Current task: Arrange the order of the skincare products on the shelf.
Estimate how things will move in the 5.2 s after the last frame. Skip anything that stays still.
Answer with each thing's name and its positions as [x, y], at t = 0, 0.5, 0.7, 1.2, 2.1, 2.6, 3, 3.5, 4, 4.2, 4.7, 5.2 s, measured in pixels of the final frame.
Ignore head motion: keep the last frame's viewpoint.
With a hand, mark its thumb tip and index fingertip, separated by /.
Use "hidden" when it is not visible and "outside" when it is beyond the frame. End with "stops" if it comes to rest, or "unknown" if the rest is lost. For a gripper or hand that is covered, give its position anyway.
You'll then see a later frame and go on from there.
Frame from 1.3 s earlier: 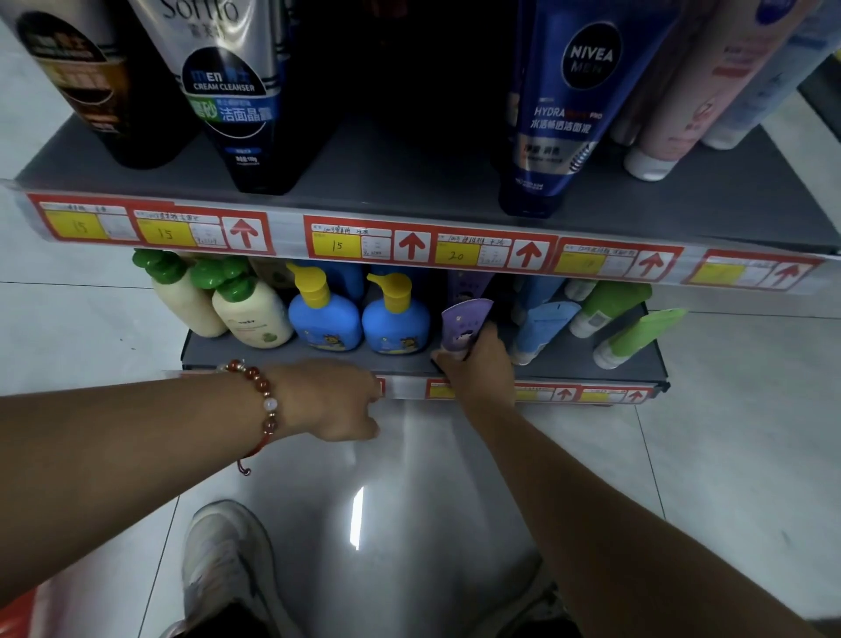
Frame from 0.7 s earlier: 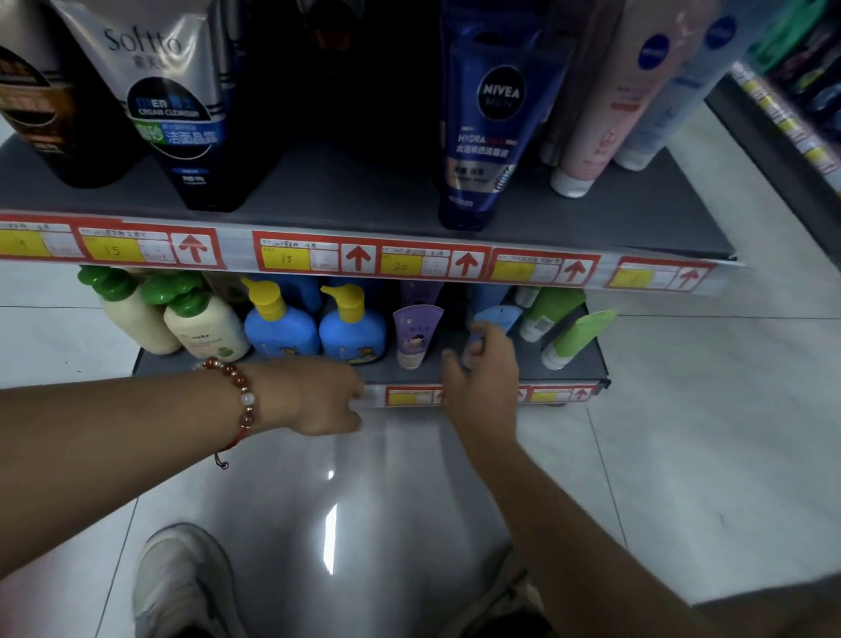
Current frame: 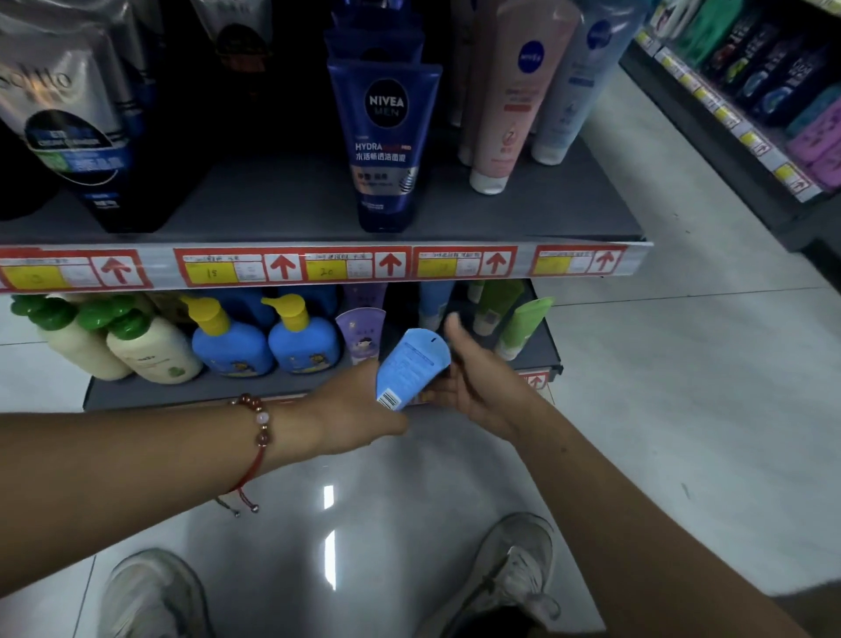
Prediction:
light blue cartoon tube: [411, 367] [370, 377] [377, 378] [376, 384] [413, 383] [438, 345] [445, 334] [439, 327] stops
light blue cartoon tube: [434, 300] [432, 302] [439, 305] [440, 320] [435, 295] stops
green cartoon tube: [523, 326] [523, 326] [523, 326] [523, 326] [523, 326] [523, 326] [523, 326] [523, 326] [522, 327] [530, 344] [468, 378] [459, 384]
left hand: [412, 423]/[403, 398] [370, 423]/[352, 407] [379, 423]/[362, 404] [381, 433]/[362, 410] [446, 403]/[425, 409] [420, 411]/[391, 413] [387, 433]/[387, 411] [390, 432]/[388, 414] [437, 411]/[433, 403] [462, 403]/[461, 369] [464, 423]/[456, 394] [457, 425]/[446, 399]
right hand: [440, 325]/[412, 352] [416, 324]/[432, 319] [414, 322]/[436, 322] [421, 355]/[446, 336] [429, 367]/[405, 380] [426, 368]/[436, 338] [415, 358]/[444, 333] [406, 358]/[437, 338] [529, 323]/[537, 304] [540, 334]/[546, 332] [499, 325]/[518, 311] [476, 331]/[499, 322]

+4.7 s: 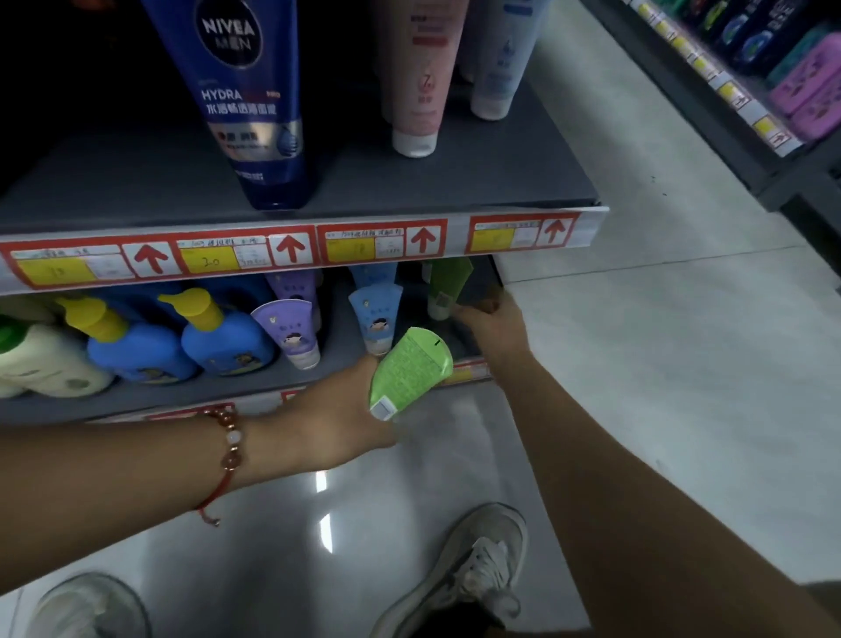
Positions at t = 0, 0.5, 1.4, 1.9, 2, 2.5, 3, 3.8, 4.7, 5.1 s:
green cartoon tube: [410, 372] [403, 378] [417, 366] [456, 356] [445, 363] [461, 313] [424, 325] [460, 336] [374, 377] [402, 365]
left hand: [400, 426]/[388, 395] [395, 428]/[382, 400] [425, 413]/[407, 387] [491, 375]/[466, 391] [482, 399]/[439, 407] [394, 437]/[377, 413] [377, 433]/[362, 422] [410, 394]/[395, 393] [391, 384]/[363, 403] [421, 370]/[403, 373]
right hand: [448, 309]/[472, 291] [428, 315]/[454, 305] [438, 306]/[472, 305] [470, 377]/[434, 390] [448, 398]/[429, 398] [444, 342]/[450, 328] [431, 351]/[438, 334] [458, 399]/[458, 377] [430, 300]/[439, 299] [417, 427]/[403, 400]

